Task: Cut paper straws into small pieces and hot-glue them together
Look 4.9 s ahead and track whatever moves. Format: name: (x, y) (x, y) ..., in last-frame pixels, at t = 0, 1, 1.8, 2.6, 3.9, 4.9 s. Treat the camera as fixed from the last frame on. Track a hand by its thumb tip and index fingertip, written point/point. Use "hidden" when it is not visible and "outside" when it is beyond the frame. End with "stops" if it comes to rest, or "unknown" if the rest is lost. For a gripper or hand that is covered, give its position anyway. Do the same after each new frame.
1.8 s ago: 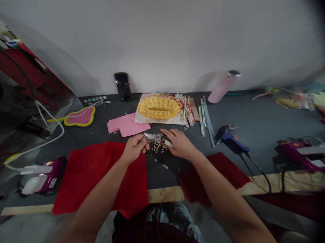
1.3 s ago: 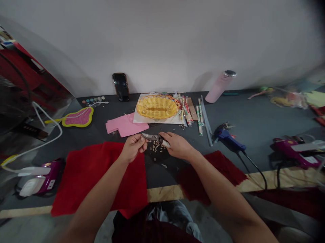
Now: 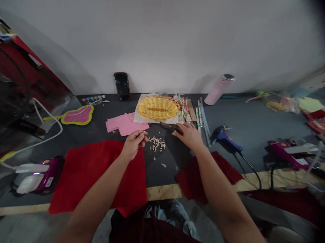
short pale straw piece: (144, 132) (148, 134) (154, 140) (154, 140) (146, 134) (148, 135)
left hand: (145, 134)/(147, 134) (149, 136)/(150, 135) (155, 141)/(156, 143) (155, 142)/(156, 144) (147, 134)/(147, 136) (149, 135)/(149, 137)
right hand: (174, 131)/(176, 123) (160, 137)/(158, 137) (156, 141)/(154, 140) (158, 141)/(155, 141) (163, 140)/(158, 141) (160, 142)/(157, 143)

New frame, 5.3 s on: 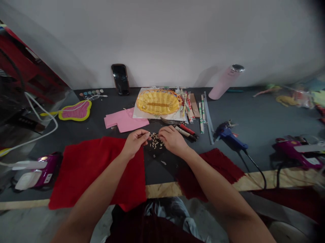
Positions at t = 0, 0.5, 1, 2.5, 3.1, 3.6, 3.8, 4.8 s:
short pale straw piece: (149, 134) (153, 137) stops
left hand: (150, 134)/(150, 135) (155, 139)/(156, 141) (155, 140)/(156, 141) (156, 140)/(157, 141) (155, 140)/(156, 142) (156, 141)/(157, 142) stops
right hand: (161, 136)/(159, 138) (158, 138)/(156, 139) (157, 138)/(156, 139) (158, 138)/(154, 138) (158, 138)/(155, 138) (158, 139)/(155, 139) (158, 139)/(155, 139) (155, 139)/(152, 139)

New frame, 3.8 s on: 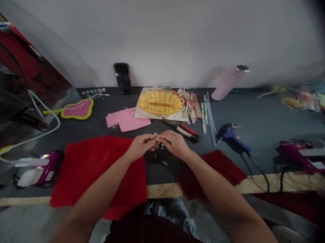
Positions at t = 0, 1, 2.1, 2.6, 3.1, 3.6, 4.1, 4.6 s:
short pale straw piece: (155, 138) (156, 138) (151, 136) (147, 129) (146, 130) (148, 132) stops
blue hot glue gun: (231, 134) (231, 134) (231, 134) (231, 134) (231, 134) (229, 133) (261, 130) (238, 132)
left hand: (157, 141)/(159, 142) (160, 140)/(157, 141) (152, 136)/(151, 137) (148, 130)/(148, 131) (148, 132)/(147, 130) (149, 133)/(148, 132) stops
right hand: (159, 139)/(156, 139) (157, 140)/(154, 139) (167, 137)/(161, 134) (178, 125)/(171, 121) (170, 131)/(165, 126) (233, 140)/(236, 132) (261, 138)/(253, 133) (232, 139)/(234, 131)

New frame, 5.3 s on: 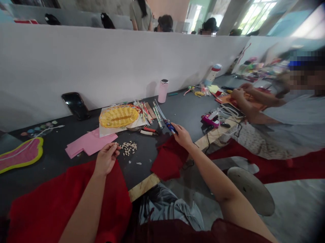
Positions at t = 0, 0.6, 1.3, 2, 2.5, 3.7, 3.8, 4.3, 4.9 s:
short pale straw piece: (117, 144) (117, 144) (116, 144) (115, 144) (116, 144) (106, 143) hidden hidden hidden
blue hot glue gun: (170, 126) (163, 122) (172, 121) (153, 125) (149, 130) (152, 126) stops
left hand: (117, 145)/(118, 144) (118, 145)/(118, 144) (118, 145)/(118, 144) (117, 145)/(117, 144) (117, 145)/(118, 144) (106, 143)/(108, 142) (100, 144)/(101, 142) (101, 141)/(103, 138) (111, 131)/(113, 131)
right hand: (174, 132)/(170, 123) (165, 127)/(164, 119) (172, 126)/(172, 124) (153, 128)/(153, 127) (153, 137)/(148, 132) (151, 127)/(148, 126) stops

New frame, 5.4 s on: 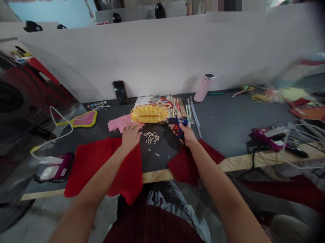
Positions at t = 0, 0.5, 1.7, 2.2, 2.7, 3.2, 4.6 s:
blue hot glue gun: (180, 124) (187, 133) (220, 141) (225, 142) (229, 128) (167, 129) (161, 131)
small dark red cloth: (192, 163) (192, 163) (191, 161) (193, 161) (198, 162) stops
left hand: (141, 133)/(143, 129) (147, 138)/(149, 137) (177, 184)/(180, 183) (170, 174)/(174, 177) (165, 166)/(167, 169) (144, 135)/(144, 136) (144, 135)/(144, 132)
right hand: (179, 123)/(177, 123) (186, 133)/(183, 131) (215, 150)/(228, 133) (224, 151)/(234, 134) (217, 135)/(226, 118) (168, 128)/(165, 131) (162, 133)/(157, 133)

